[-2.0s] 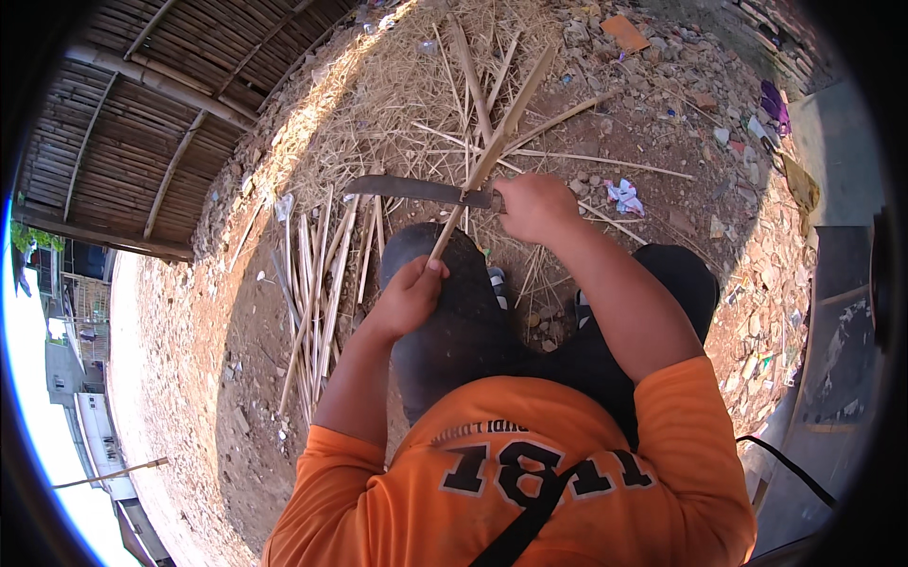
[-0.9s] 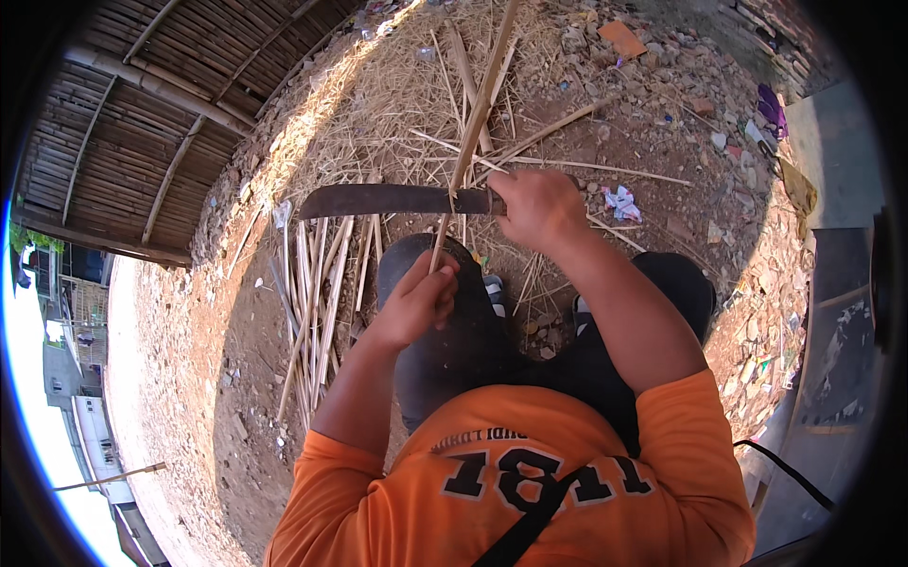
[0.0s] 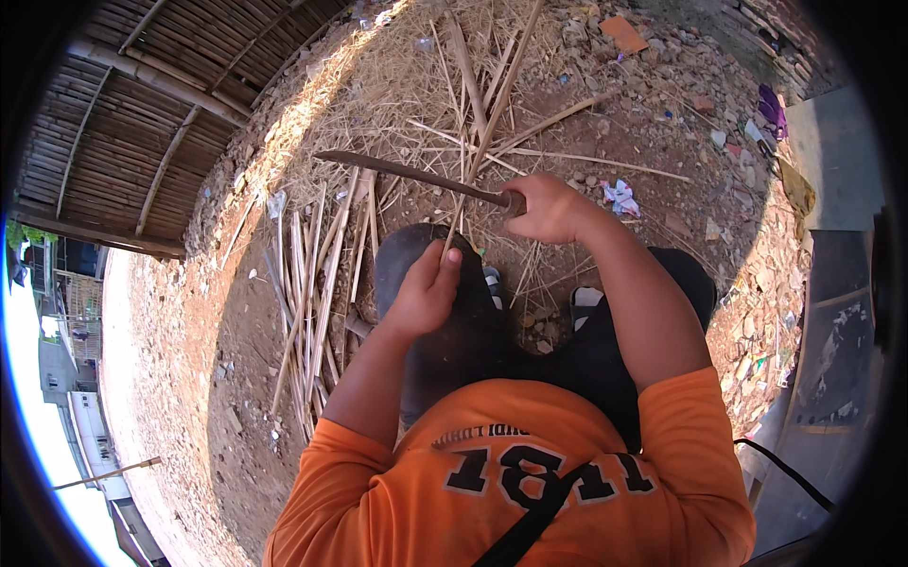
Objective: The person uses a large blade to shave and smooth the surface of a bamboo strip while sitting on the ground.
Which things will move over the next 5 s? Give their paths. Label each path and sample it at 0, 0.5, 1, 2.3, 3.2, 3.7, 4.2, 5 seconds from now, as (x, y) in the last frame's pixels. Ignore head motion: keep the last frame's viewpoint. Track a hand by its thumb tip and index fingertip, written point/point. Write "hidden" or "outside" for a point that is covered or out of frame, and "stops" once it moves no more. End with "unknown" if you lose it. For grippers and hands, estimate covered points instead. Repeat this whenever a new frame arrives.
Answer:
machete with wooden handle: (428, 179) (542, 105) (450, 119) (438, 196) (458, 164) (534, 72) (704, 75) (422, 243)
long flat bamboo strip: (491, 128) (468, 134) (485, 139) (481, 128) (463, 197) (458, 50) (645, 51) (456, 194)
left hand: (455, 252)/(453, 269) (448, 245)/(452, 268) (466, 247)/(459, 264) (453, 254)/(457, 266) (337, 246)/(327, 242) (368, 140)/(278, 81) (570, 199)/(558, 160) (397, 326)/(376, 337)
right hand: (507, 230)/(506, 209) (534, 183)/(538, 175) (475, 210)/(501, 201) (505, 219)/(519, 199) (547, 197)/(539, 174) (548, 154)/(556, 140) (629, 98)/(623, 100) (498, 254)/(499, 239)

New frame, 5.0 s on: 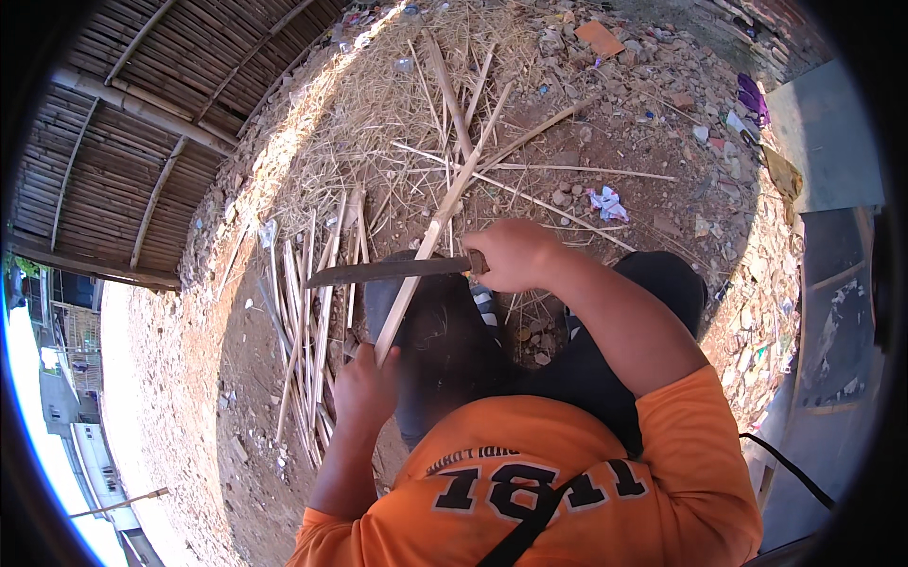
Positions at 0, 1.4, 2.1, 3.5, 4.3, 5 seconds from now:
machete with wooden handle: (411, 268) (432, 239) (427, 227) (458, 163) (497, 154) (515, 126)
long flat bamboo strip: (443, 215) (456, 230) (449, 220) stops
left hand: (393, 351)/(374, 362) (395, 356)/(378, 360) (391, 360)/(377, 361) (384, 375)/(372, 367) (388, 365)/(376, 377) (387, 363)/(377, 379)
right hand: (487, 273)/(488, 258) (507, 258)/(504, 246) (502, 259)/(499, 248) (510, 223)/(516, 197) (524, 204)/(534, 191) (536, 201)/(543, 189)

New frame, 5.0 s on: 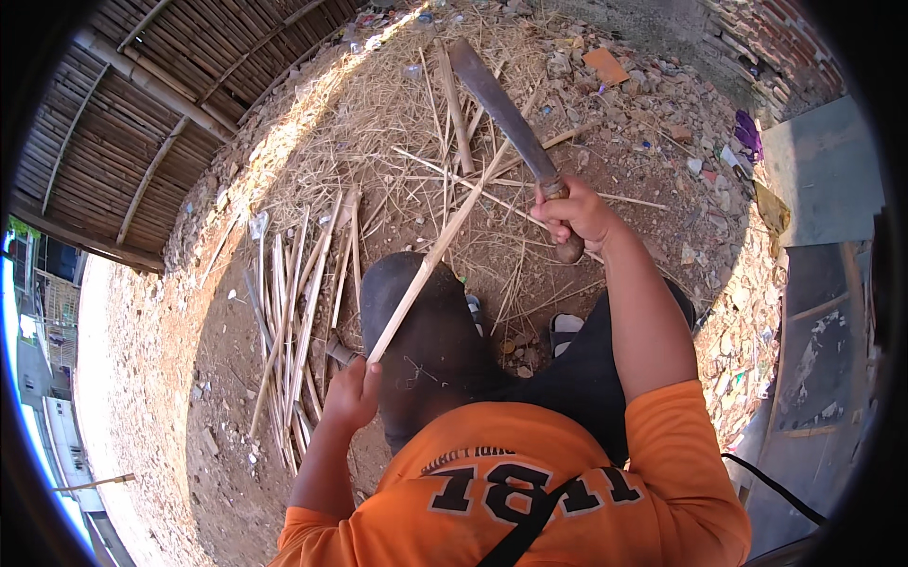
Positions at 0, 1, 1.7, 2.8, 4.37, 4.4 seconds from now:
machete with wooden handle: (525, 142) (486, 191) (499, 158) (483, 189) stops
long flat bamboo strip: (454, 227) (440, 222) (436, 221) (442, 235) stops
left hand: (376, 362)/(364, 378) (369, 359)/(363, 379) (368, 366)/(366, 380) (371, 384)/(367, 377) stops
right hand: (538, 215)/(545, 205) (524, 239)/(526, 224) (534, 212)/(541, 191) (525, 236)/(531, 216) (524, 242)/(523, 232) (524, 242)/(523, 232)

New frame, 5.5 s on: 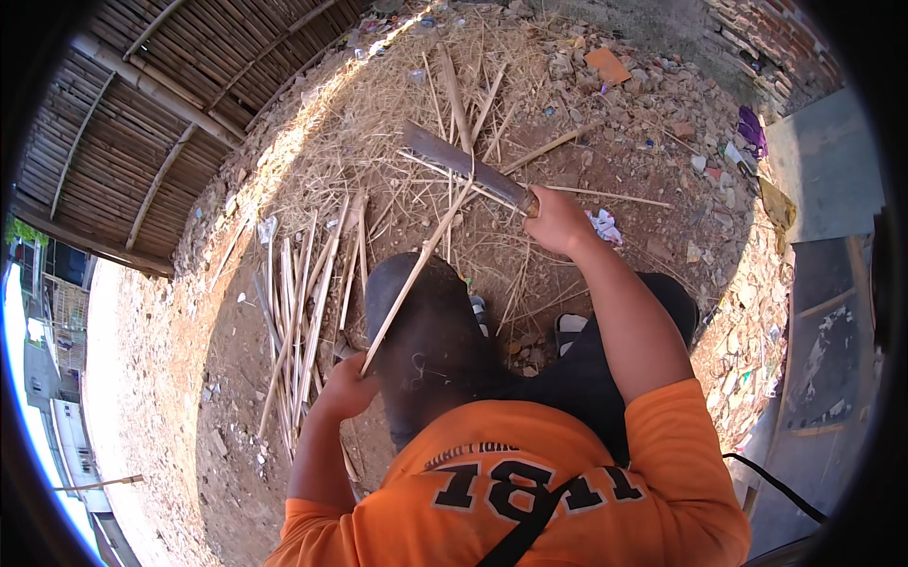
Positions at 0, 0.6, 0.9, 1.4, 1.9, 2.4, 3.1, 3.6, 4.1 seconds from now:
machete with wooden handle: (485, 176) (477, 178) (470, 176) (477, 176) (471, 185) (557, 116) (464, 203) (475, 192) (485, 189)
long flat bamboo strip: (437, 232) (435, 235) (433, 236) (443, 232) (438, 237) (417, 244) (417, 234) (429, 239) (428, 228)
left hand: (377, 378)/(377, 365) (379, 374)/(381, 361) (379, 376)/(380, 362) (381, 377)/(379, 365) (368, 379)/(367, 370) (351, 391)/(346, 387) (364, 385)/(358, 384) (365, 382)/(363, 380) (363, 362)/(356, 357)
right hand: (529, 225)/(529, 209) (518, 229)/(524, 211) (520, 227)/(522, 201) (522, 227)/(527, 205) (534, 214)/(534, 194) (560, 179)/(572, 168) (499, 248)/(503, 233) (531, 228)/(534, 208) (517, 243)/(522, 231)

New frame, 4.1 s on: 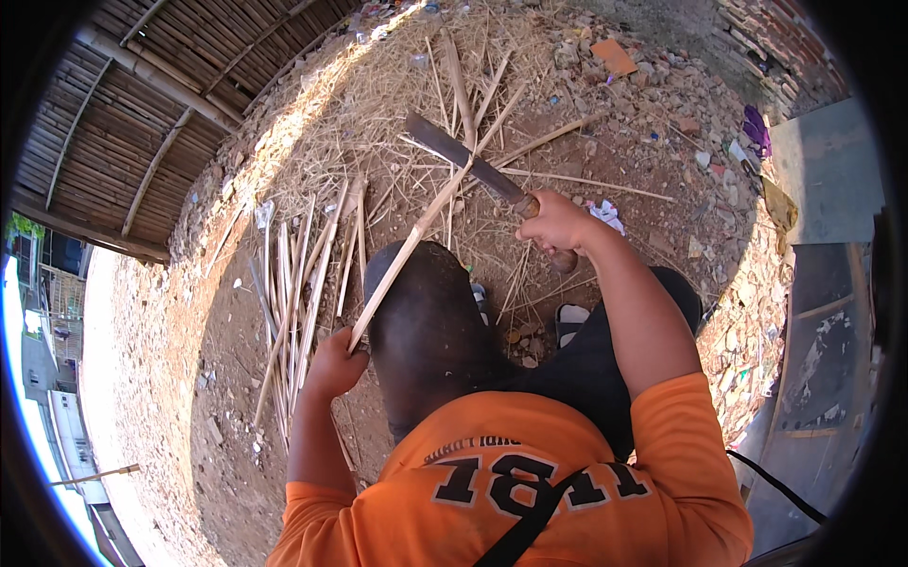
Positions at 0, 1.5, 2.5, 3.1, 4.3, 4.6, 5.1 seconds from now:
machete with wooden handle: (490, 177) (537, 142) (466, 186) (482, 193) (467, 198) (472, 192) (483, 199)
left hand: (361, 353)/(354, 347) (348, 369)/(346, 360) (364, 358)/(357, 354) (355, 358)/(352, 352) (357, 358)/(351, 356) (368, 351)/(361, 342) (357, 351)/(351, 345)
right hand: (521, 234)/(526, 222) (556, 199)/(564, 183) (502, 242)/(506, 224) (519, 250)/(518, 237) (494, 254)/(495, 239) (500, 239)/(502, 216) (517, 249)/(508, 233)

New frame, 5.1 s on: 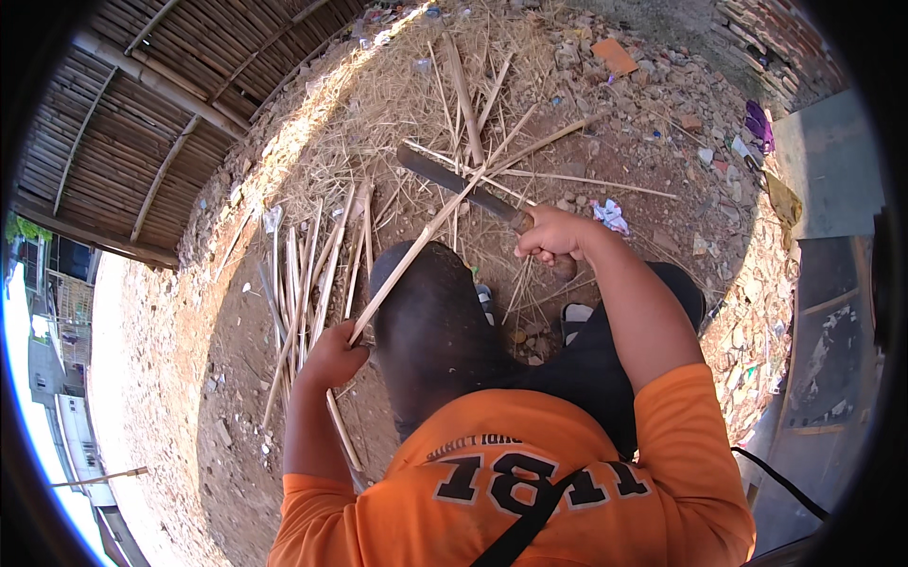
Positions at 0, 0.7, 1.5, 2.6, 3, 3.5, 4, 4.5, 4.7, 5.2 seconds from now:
machete with wooden handle: (485, 200) (599, 115) (620, 91) (533, 137) (445, 218) (444, 234) (481, 203) (482, 210) (482, 212) (462, 210)
long flat bamboo strip: (436, 223) (376, 148) (586, 50) (469, 213) (454, 167) (443, 162) (394, 151) (398, 142) (398, 143) (420, 135)
left hand: (364, 350)/(357, 345) (350, 307)/(357, 319) (561, 225)/(548, 209) (346, 262)/(330, 293) (395, 297)/(405, 323) (402, 290)/(414, 310) (373, 276)/(387, 295) (369, 275)/(384, 295) (373, 276)/(388, 296) (399, 274)/(411, 299)
right hand: (519, 248)/(511, 233) (557, 151)/(571, 157) (576, 168)/(591, 160) (591, 181)/(600, 153) (518, 240)/(524, 210) (508, 243)/(509, 215) (560, 212)/(556, 191) (560, 215)/(556, 197) (557, 218)/(552, 195) (527, 230)/(527, 210)

